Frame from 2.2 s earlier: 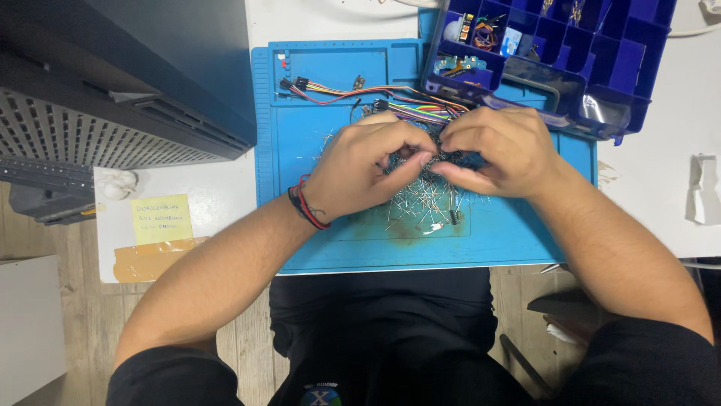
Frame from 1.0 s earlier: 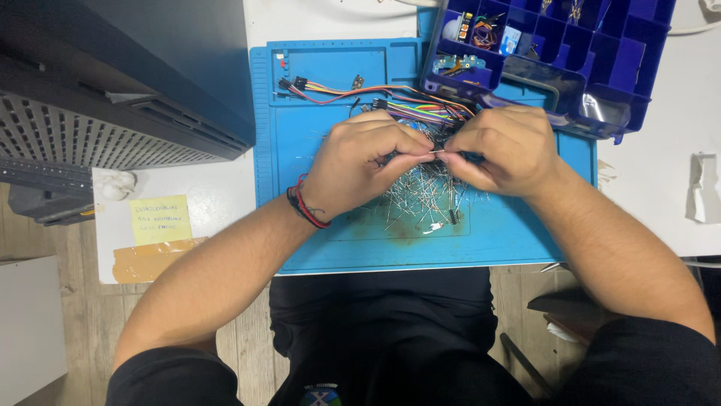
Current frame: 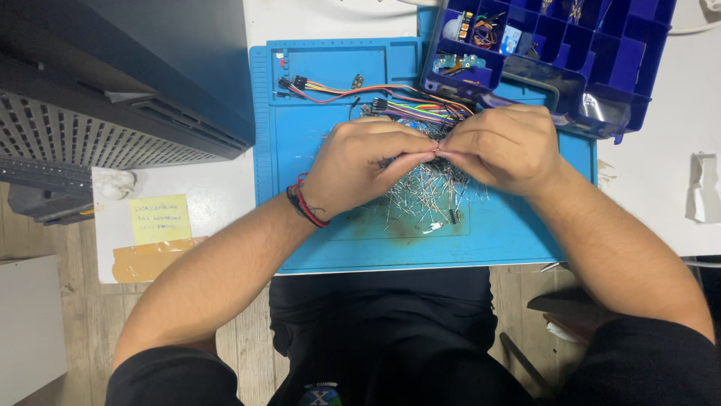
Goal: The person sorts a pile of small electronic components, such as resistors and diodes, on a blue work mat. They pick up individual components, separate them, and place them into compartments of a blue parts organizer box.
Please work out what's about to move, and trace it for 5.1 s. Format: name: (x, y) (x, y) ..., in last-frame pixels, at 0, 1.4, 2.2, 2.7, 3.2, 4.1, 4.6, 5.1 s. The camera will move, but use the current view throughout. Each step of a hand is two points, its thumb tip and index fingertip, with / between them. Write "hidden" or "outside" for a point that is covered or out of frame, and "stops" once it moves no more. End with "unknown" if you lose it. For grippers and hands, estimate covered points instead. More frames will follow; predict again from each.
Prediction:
left hand: (428, 152)/(442, 150) (425, 149)/(433, 147) (431, 155)/(435, 154) (432, 151)/(437, 150) (429, 153)/(431, 150) (426, 150)/(432, 147) (428, 151)/(430, 147) (424, 143)/(427, 127)
right hand: (440, 149)/(443, 148) (438, 144)/(446, 143) (442, 157)/(445, 154) (441, 154)/(445, 152) (439, 149)/(443, 145) (442, 152)/(443, 144) (426, 163)/(433, 116) (462, 112)/(509, 53)

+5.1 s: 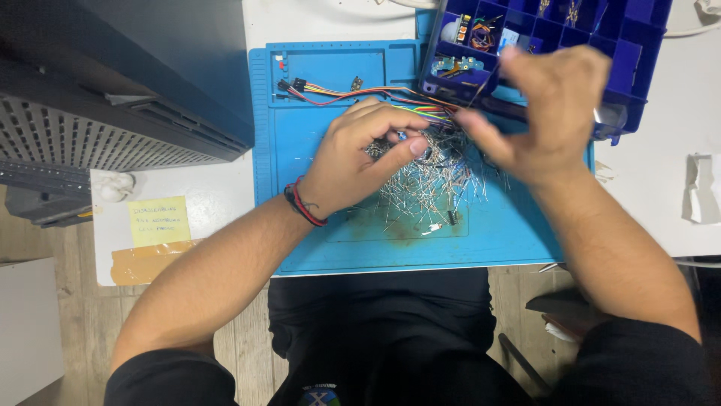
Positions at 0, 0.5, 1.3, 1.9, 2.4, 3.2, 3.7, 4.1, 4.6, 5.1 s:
small wire-lead component: hidden hidden hidden hidden hidden hidden (380, 159) (405, 161) (406, 158) hidden
left hand: (422, 145)/(425, 128) (427, 151)/(428, 138) (408, 134)/(402, 120) (317, 160)/(293, 153) (298, 171)/(311, 179) (314, 170)/(304, 175) (374, 161)/(372, 166) (389, 163)/(387, 162) (385, 158)/(389, 154) (380, 156)/(380, 154)
right hand: (459, 114)/(505, 55) (572, 16)/outside (586, 21)/(648, 14) (478, 107)/(518, 98) (469, 107)/(480, 95) (462, 108)/(467, 93) (436, 138)/(440, 124) (416, 160)/(419, 154) (421, 156)/(428, 154) (469, 126)/(480, 126)

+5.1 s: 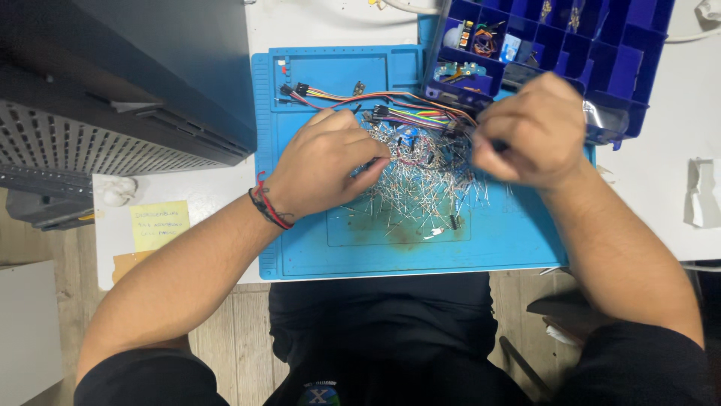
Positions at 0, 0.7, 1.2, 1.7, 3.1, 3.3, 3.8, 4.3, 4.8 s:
small wire-lead component: hidden hidden hidden hidden (508, 78) (596, 10) hidden hidden hidden
left hand: (384, 159)/(385, 157) (394, 173)/(388, 171) (395, 176)/(390, 173) (394, 164)/(393, 163) (392, 162)/(386, 161) (392, 163)/(386, 162) (392, 165)/(387, 164) (394, 167)/(388, 164) (394, 168)/(395, 157)
right hand: (474, 130)/(484, 131) (615, 17)/(621, 33) (604, 14)/(610, 28) (490, 112)/(496, 108) (525, 80)/(527, 95) (609, 27)/(617, 32) (613, 6)/(618, 17) outside/(610, 10) (499, 95)/(499, 86)

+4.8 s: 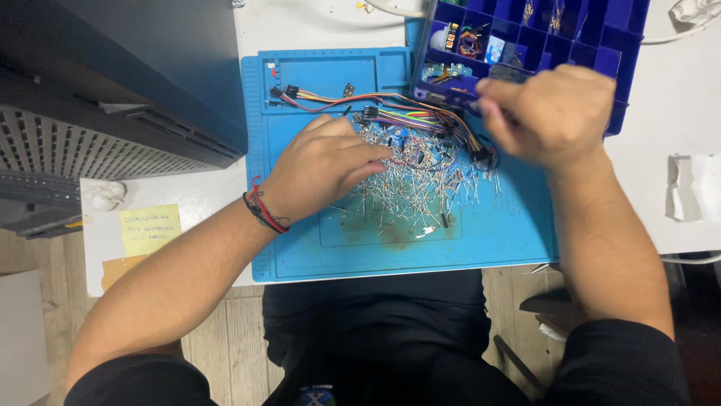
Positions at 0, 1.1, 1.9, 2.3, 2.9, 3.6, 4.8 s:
left hand: (385, 169)/(386, 158) (393, 173)/(395, 166) (392, 169)/(392, 167) (397, 170)/(390, 169) (395, 167)/(391, 171) (391, 162)/(383, 151) (367, 173)/(347, 163)
right hand: (485, 96)/(485, 87) (414, 164)/(415, 164) (408, 168)/(407, 160) (410, 169)/(410, 170) (410, 170)/(410, 168) (544, 41)/(540, 44) (486, 90)/(481, 87)

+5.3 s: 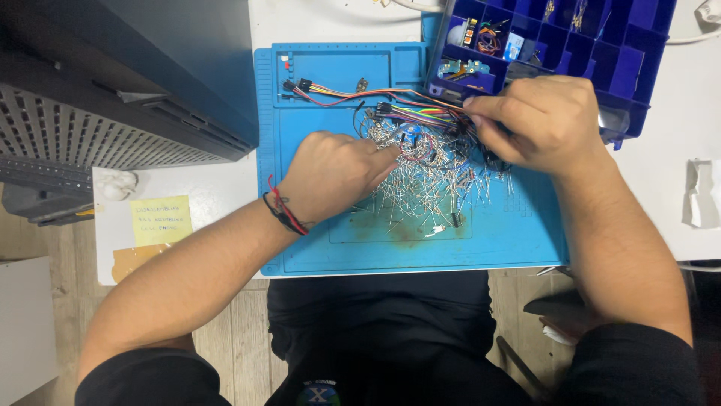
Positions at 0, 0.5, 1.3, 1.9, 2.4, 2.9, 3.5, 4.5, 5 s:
small wire-lead component: hidden (407, 159) (419, 162) (418, 156) (540, 30) hidden hidden hidden hidden
left hand: (395, 163)/(385, 162) (399, 160)/(392, 160) (409, 165)/(409, 160) (401, 159)/(402, 153) (384, 141)/(381, 148) (388, 144)/(383, 152) (392, 150)/(391, 152) (410, 165)/(397, 168) (407, 163)/(395, 164)
right hand: (475, 108)/(472, 107) (462, 118)/(460, 116) (425, 160)/(424, 157) (432, 152)/(432, 152) (551, 35)/(566, 53) (614, 14)/(628, 22) (469, 111)/(474, 108) (417, 166)/(416, 166) (421, 163)/(421, 165)

